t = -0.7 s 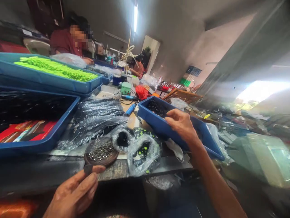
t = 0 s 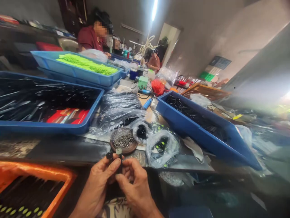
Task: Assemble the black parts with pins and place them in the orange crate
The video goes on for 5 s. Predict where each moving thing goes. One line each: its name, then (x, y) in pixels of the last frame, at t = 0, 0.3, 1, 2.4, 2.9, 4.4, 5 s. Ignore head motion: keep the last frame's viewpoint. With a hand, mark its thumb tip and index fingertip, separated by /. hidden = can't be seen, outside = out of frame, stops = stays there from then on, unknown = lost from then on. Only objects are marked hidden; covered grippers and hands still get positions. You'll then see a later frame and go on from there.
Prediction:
black plastic leg with round end: (110, 159) (102, 159) (107, 162) (115, 163) (116, 165) (122, 177) (121, 178)
second black plastic leg with round end: (119, 162) (111, 163) (115, 169) (121, 170) (122, 172) (126, 179) (125, 182)
small black washer: hidden hidden (140, 130) (126, 161) (125, 162) (127, 171) hidden
left hand: (122, 159)/(121, 158) (114, 158)/(113, 162) (119, 161)/(119, 160) (125, 165)/(125, 169) (124, 165)/(123, 172) (122, 170)/(123, 184) (125, 174)/(125, 189)
right hand: (119, 177)/(119, 169) (131, 156)/(127, 156) (144, 130)/(140, 129) (129, 155)/(130, 159) (126, 159)/(127, 164) (131, 172)/(130, 171) (127, 174)/(126, 174)

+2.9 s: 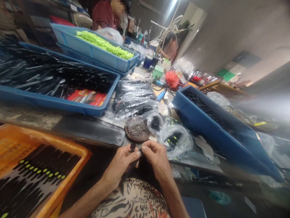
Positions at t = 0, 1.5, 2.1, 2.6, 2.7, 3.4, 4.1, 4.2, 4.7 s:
black plastic leg with round end: (132, 150) (139, 162) (138, 163) (137, 163) (138, 163) (140, 161) (134, 168) (135, 169) (133, 167)
second black plastic leg with round end: (138, 157) (142, 164) (141, 166) (140, 163) (140, 163) (143, 162) (136, 168) stops
small black washer: (141, 149) (142, 157) hidden hidden hidden hidden hidden hidden hidden
left hand: (140, 152)/(139, 157) (139, 156)/(139, 168) (142, 160)/(141, 173) (140, 161)/(141, 165) (140, 161)/(141, 165) (143, 158)/(143, 164) (145, 157)/(142, 162) (146, 157)/(143, 163) (146, 148)/(143, 152)
right hand: (142, 146)/(143, 151) (146, 158)/(145, 158) (143, 160)/(141, 159) (143, 158)/(141, 159) (143, 158)/(141, 158) (146, 155)/(143, 157) (145, 157)/(144, 155) (147, 156)/(144, 155) (150, 151)/(148, 156)

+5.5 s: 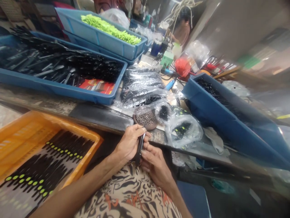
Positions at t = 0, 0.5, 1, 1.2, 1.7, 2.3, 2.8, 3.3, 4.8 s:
black plastic leg with round end: (140, 147) (140, 147) (151, 137) (150, 138) (147, 140) (145, 140) (144, 137) (148, 139) hidden
black plastic hinge head: hidden hidden hidden hidden hidden (141, 100) (148, 97) (155, 134) (154, 146)
left hand: (149, 129)/(146, 132) (150, 130)/(147, 137) (154, 136)/(150, 141) (153, 138)/(150, 141) (151, 139)/(146, 144) (150, 139)/(145, 143) (146, 135)/(145, 140) (151, 137)/(150, 141) (150, 149)/(152, 153)
right hand: (143, 150)/(141, 152) (141, 154)/(140, 154) (178, 131)/(174, 132) (175, 118)/(171, 117) (152, 102)/(146, 103) (146, 98)/(143, 99) (151, 95)/(149, 96) (160, 129)/(158, 132) (159, 144)/(156, 143)

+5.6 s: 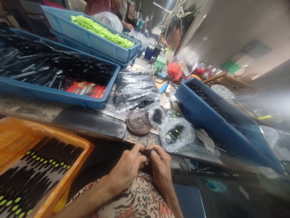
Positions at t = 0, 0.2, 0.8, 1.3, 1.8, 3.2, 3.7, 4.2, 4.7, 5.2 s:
black plastic hinge head: (146, 152) (147, 153) (149, 155) (146, 150) (138, 133) (150, 138) (144, 142) (142, 147) stops
left hand: (145, 156)/(148, 156) (149, 157)/(150, 156) (155, 156)/(147, 156) (149, 152)/(146, 153) (136, 140)/(134, 139) (144, 147)/(141, 147) (144, 148)/(141, 149) (140, 152)/(143, 151) (138, 154)/(142, 154) (146, 153)/(141, 149)
right hand: (151, 151)/(147, 150) (152, 148)/(150, 152) (152, 149)/(150, 155) (151, 145)/(147, 150) (142, 132)/(141, 126) (156, 129)/(155, 136) (148, 132)/(148, 141) (148, 139)/(145, 143) (147, 143)/(144, 144) (147, 140)/(147, 150)

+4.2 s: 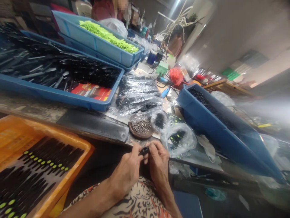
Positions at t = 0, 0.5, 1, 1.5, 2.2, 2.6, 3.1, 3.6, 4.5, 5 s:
black plastic hinge head: (145, 151) (145, 152) (145, 153) (145, 152) (138, 137) (138, 137) (137, 137) (139, 136) (138, 140) (141, 141)
left hand: (143, 156)/(146, 156) (140, 158)/(145, 158) (149, 157)/(144, 153) (150, 156)/(145, 154) (138, 143)/(135, 144) (139, 143)/(134, 144) (139, 142)/(134, 142) (142, 141)/(138, 142) (140, 145)/(138, 143) (139, 147)/(142, 146)
right hand: (151, 144)/(148, 148) (150, 147)/(146, 148) (149, 145)/(149, 154) (149, 145)/(150, 155) (143, 137)/(143, 130) (145, 138)/(141, 135) (148, 133)/(145, 132) (147, 140)/(143, 138) (146, 143)/(140, 141) (146, 145)/(143, 146)

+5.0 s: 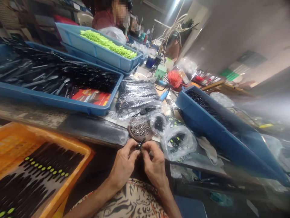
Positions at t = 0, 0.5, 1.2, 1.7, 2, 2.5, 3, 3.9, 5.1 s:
black plastic hinge head: (140, 145) (142, 146) (149, 151) (150, 153) (150, 152) (150, 150) (149, 148) (150, 145) (147, 150)
small green and black cap: hidden hidden hidden hidden hidden hidden (179, 141) (158, 148) (148, 156)
left hand: (138, 151)/(141, 150) (142, 152)/(141, 154) (151, 158)/(148, 159) (151, 155)/(150, 156) (148, 158)/(151, 152) (149, 155)/(148, 153) (149, 151)/(146, 150) (150, 150)/(146, 147) (148, 155)/(145, 153)
right hand: (145, 149)/(142, 150) (144, 149)/(146, 143) (149, 154)/(153, 159) (154, 148)/(151, 152) (155, 146)/(153, 152) (154, 144)/(151, 151) (182, 145)/(176, 142) (162, 150)/(160, 151) (150, 159)/(149, 153)

